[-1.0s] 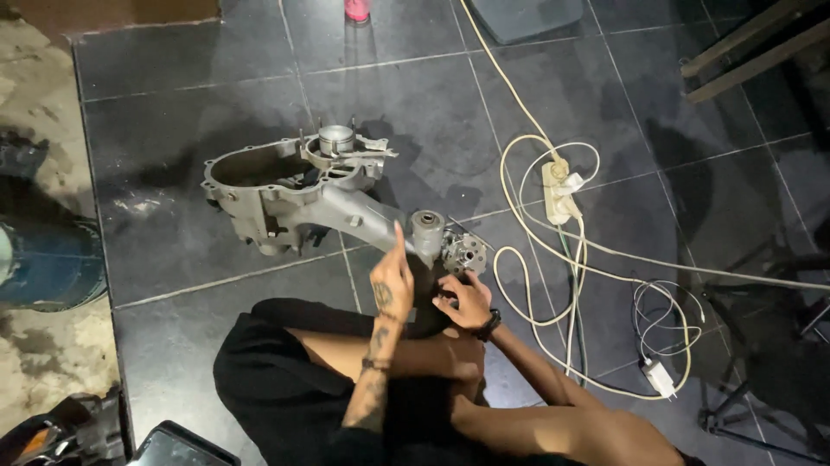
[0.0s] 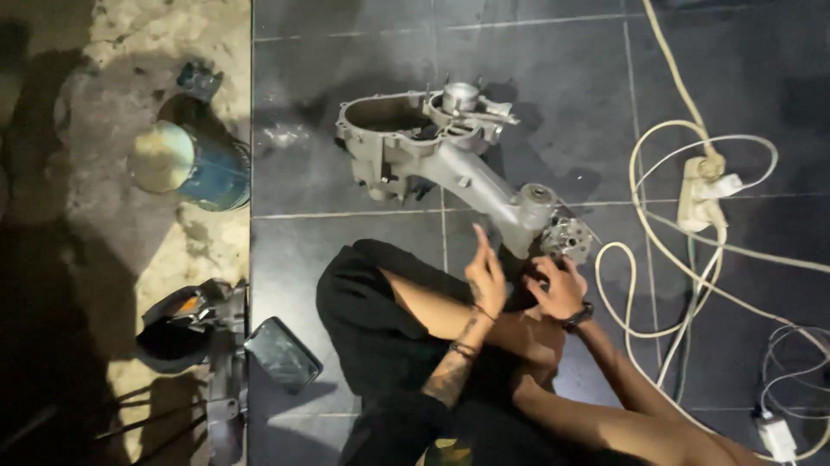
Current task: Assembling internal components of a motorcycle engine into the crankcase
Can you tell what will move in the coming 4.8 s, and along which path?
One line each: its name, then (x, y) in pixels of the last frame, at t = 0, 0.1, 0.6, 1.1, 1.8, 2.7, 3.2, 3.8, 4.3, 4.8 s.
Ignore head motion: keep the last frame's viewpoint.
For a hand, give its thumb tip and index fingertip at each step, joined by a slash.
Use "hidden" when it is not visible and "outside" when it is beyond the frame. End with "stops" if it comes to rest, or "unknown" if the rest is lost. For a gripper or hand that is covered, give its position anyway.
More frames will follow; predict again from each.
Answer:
black-handled metal scraper blade: hidden hidden hidden (534, 283) hidden hidden hidden (571, 153) (508, 145) (503, 147)
left hand: (488, 250)/(475, 223) (497, 262)/(490, 235) (460, 219)/(449, 197) (489, 259)/(483, 230) (447, 332)/(474, 343) (401, 165)/(400, 163) (407, 136)/(390, 120) (355, 172)/(316, 157) (415, 191)/(352, 161) (415, 195)/(362, 164)
right hand: (528, 277)/(532, 262) (529, 279)/(533, 261) (524, 277)/(529, 264) (524, 281)/(530, 273) (520, 282)/(530, 279) (523, 273)/(535, 273) (522, 281)/(537, 282) (575, 159)/(574, 149) (506, 141)/(521, 149) (501, 145)/(520, 147)

